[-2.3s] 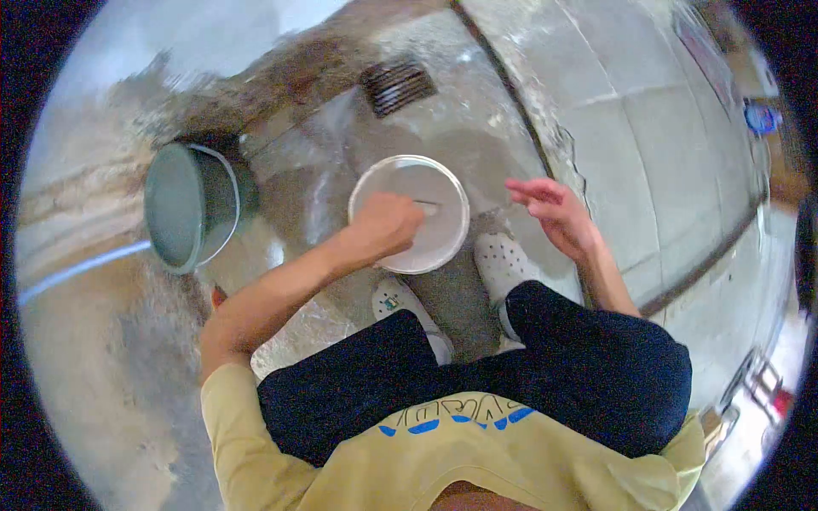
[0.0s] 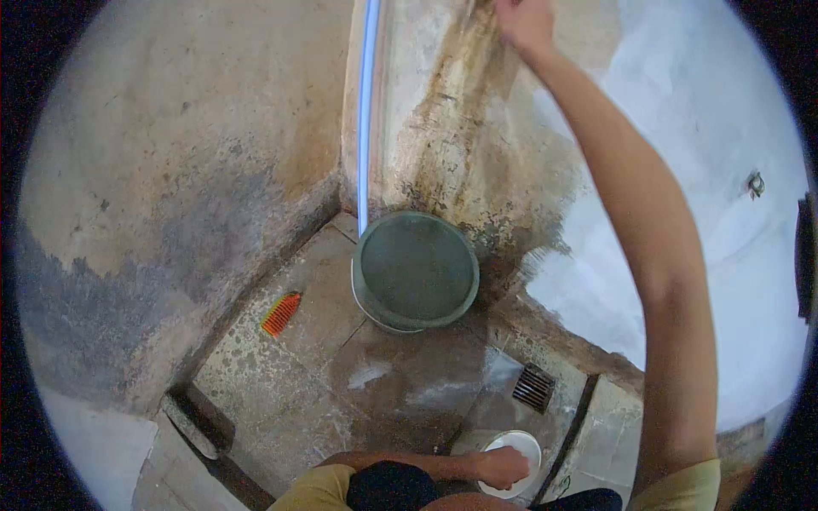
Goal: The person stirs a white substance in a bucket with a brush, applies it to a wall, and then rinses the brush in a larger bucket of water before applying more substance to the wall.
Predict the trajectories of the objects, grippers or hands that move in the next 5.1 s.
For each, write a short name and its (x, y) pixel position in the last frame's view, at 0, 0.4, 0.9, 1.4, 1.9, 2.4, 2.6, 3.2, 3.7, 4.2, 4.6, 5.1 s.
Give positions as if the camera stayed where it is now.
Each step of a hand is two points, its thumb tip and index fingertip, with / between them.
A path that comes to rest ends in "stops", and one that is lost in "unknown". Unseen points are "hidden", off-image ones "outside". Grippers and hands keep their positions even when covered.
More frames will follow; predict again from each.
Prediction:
white paint bucket: (510, 464) (510, 464) (510, 464) (510, 464) (510, 464) (510, 464) (510, 464) (510, 464) (510, 463) (488, 458) (563, 473) hidden
paintbrush: hidden hidden hidden hidden hidden (500, 471) (501, 468) (499, 469) (501, 471) (511, 472) (566, 491) outside
right hand: outside (452, 13)/(455, 16) unknown

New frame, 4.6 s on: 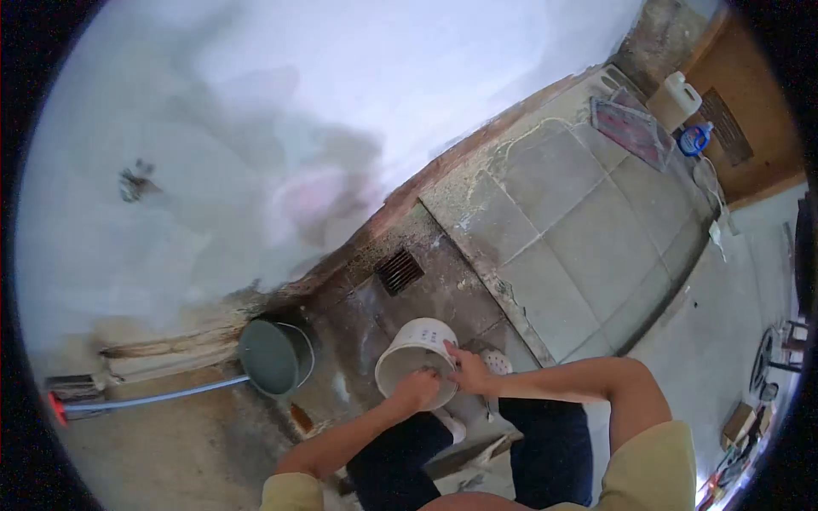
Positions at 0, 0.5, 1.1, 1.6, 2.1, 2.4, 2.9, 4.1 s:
white paint bucket: (418, 363) (551, 455) (795, 296) hidden hidden hidden hidden hidden
paintbrush: (432, 374) (538, 369) (801, 271) hidden hidden hidden hidden hidden
left hand: (431, 384)/(431, 378) (568, 499)/(561, 487) unknown
right hand: (450, 376)/(446, 341) (591, 497)/(628, 436) unknown

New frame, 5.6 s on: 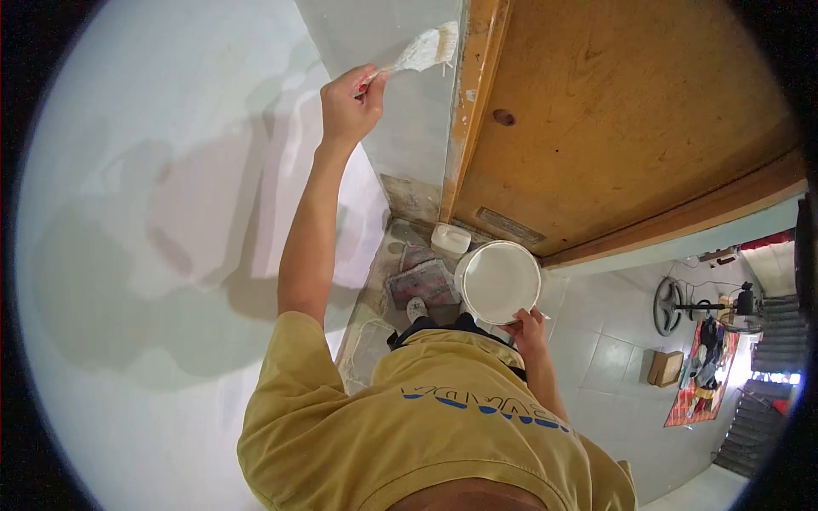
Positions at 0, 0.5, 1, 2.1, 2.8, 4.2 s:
white paint bucket: (497, 282) (499, 274) (492, 272) (501, 269) (497, 271) (401, 274)
paintbrush: (409, 59) (407, 58) (402, 31) (412, 9) (321, 17) (399, 273)
left hand: (380, 72)/(371, 67) (377, 72)/(370, 68) (372, 46)/(363, 43) (393, 32)/(383, 44) (302, 29)/(291, 33) (386, 285)/(382, 287)
right hand: (518, 309)/(515, 299) (520, 302)/(517, 292) (514, 298)/(511, 290) (522, 295)/(520, 285) (520, 294)/(516, 283) (427, 285)/(437, 261)

